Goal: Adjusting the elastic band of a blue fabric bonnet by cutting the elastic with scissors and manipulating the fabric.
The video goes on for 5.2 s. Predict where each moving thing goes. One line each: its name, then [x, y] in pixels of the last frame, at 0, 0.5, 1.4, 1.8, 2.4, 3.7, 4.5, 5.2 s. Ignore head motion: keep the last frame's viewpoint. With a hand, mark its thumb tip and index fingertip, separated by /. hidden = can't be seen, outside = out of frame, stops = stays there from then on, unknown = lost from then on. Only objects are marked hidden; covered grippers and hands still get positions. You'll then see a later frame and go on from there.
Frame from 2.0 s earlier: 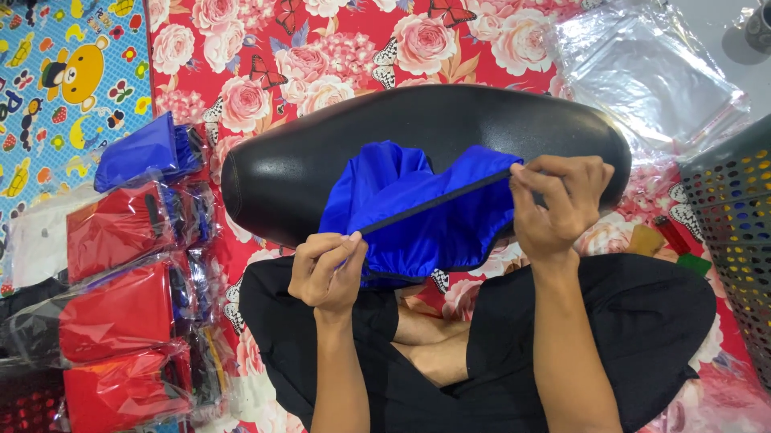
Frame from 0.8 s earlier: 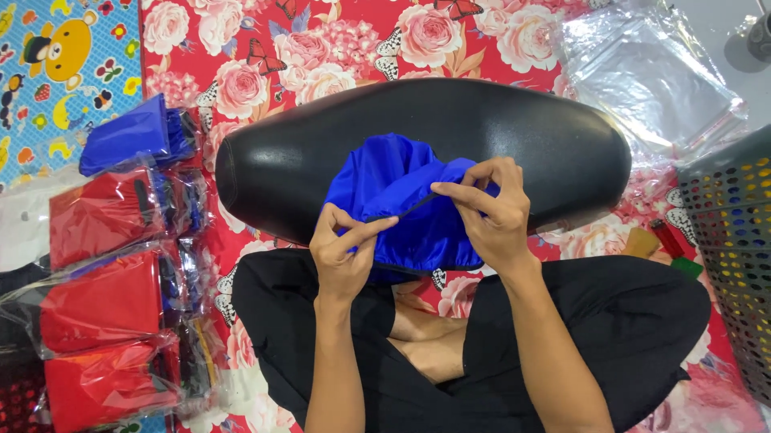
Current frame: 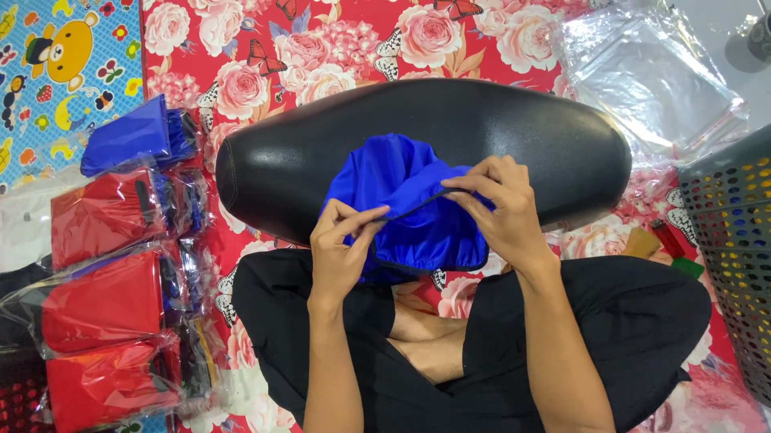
left hand: [380, 220]/[385, 205] [360, 210]/[369, 230] [393, 234]/[365, 237] [369, 231]/[366, 243] [361, 215]/[368, 222] [358, 210]/[369, 228] [381, 225]/[374, 222] [399, 223]/[389, 219]
right hand: [449, 188]/[443, 182] [466, 181]/[462, 202] [445, 200]/[436, 220] [425, 195]/[428, 211] [449, 186]/[449, 205] [431, 195]/[425, 206] [421, 212]/[421, 208] [424, 204]/[428, 224]

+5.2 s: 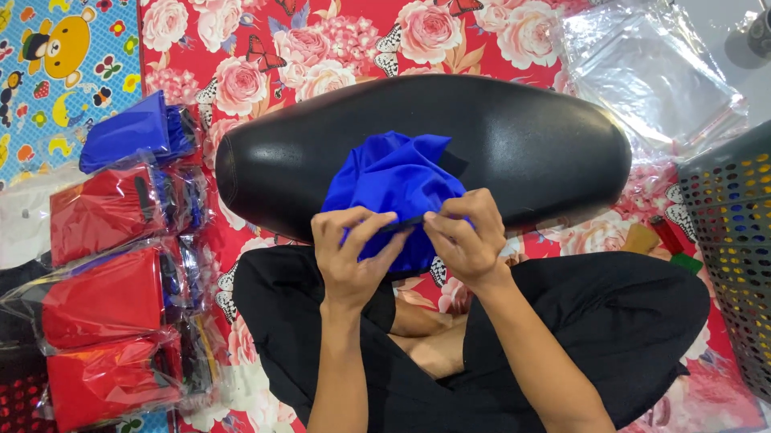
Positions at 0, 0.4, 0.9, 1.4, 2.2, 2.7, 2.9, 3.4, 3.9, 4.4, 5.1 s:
blue fabric cover with black elastic trim: [394, 198] [392, 199] [418, 199] [417, 204] [411, 203] [406, 203] [417, 198] [433, 199] [432, 201] [434, 202] [414, 207]
left hand: [400, 220]/[390, 215] [350, 211]/[355, 222] [356, 211]/[361, 222] [379, 215]/[378, 215] [352, 218]/[359, 203] [371, 211]/[377, 212] [358, 209]/[362, 209] [360, 203]/[363, 198] [348, 203]/[358, 209] [381, 213]/[373, 206] [361, 212]/[361, 219]
right hand: [425, 201]/[429, 220] [450, 185]/[450, 202] [481, 165]/[484, 183] [442, 190]/[443, 180] [461, 181]/[452, 183] [453, 183]/[455, 197] [474, 165]/[478, 184] [477, 168]/[465, 170] [476, 172]/[474, 196] [445, 194]/[442, 186] [438, 186]/[442, 203]

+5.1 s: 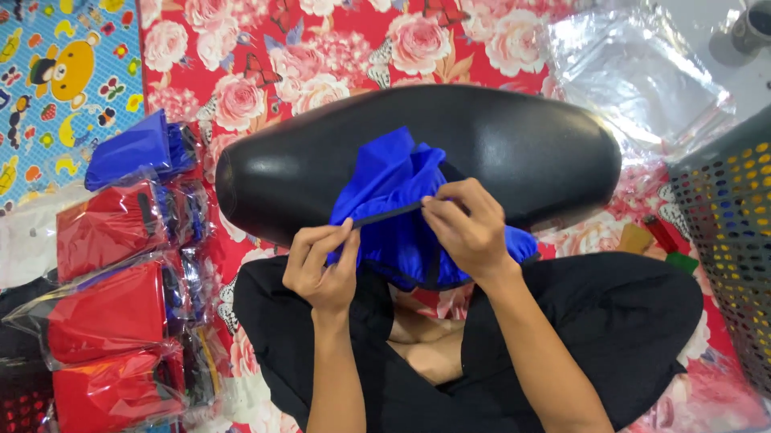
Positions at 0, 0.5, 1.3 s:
blue fabric cover with black elastic trim: [404, 210] [388, 204] [408, 206]
left hand: [353, 217]/[352, 224] [335, 217]/[333, 220] [340, 218]/[340, 223]
right hand: [426, 190]/[431, 207] [435, 268]/[432, 249] [446, 191]/[453, 201]

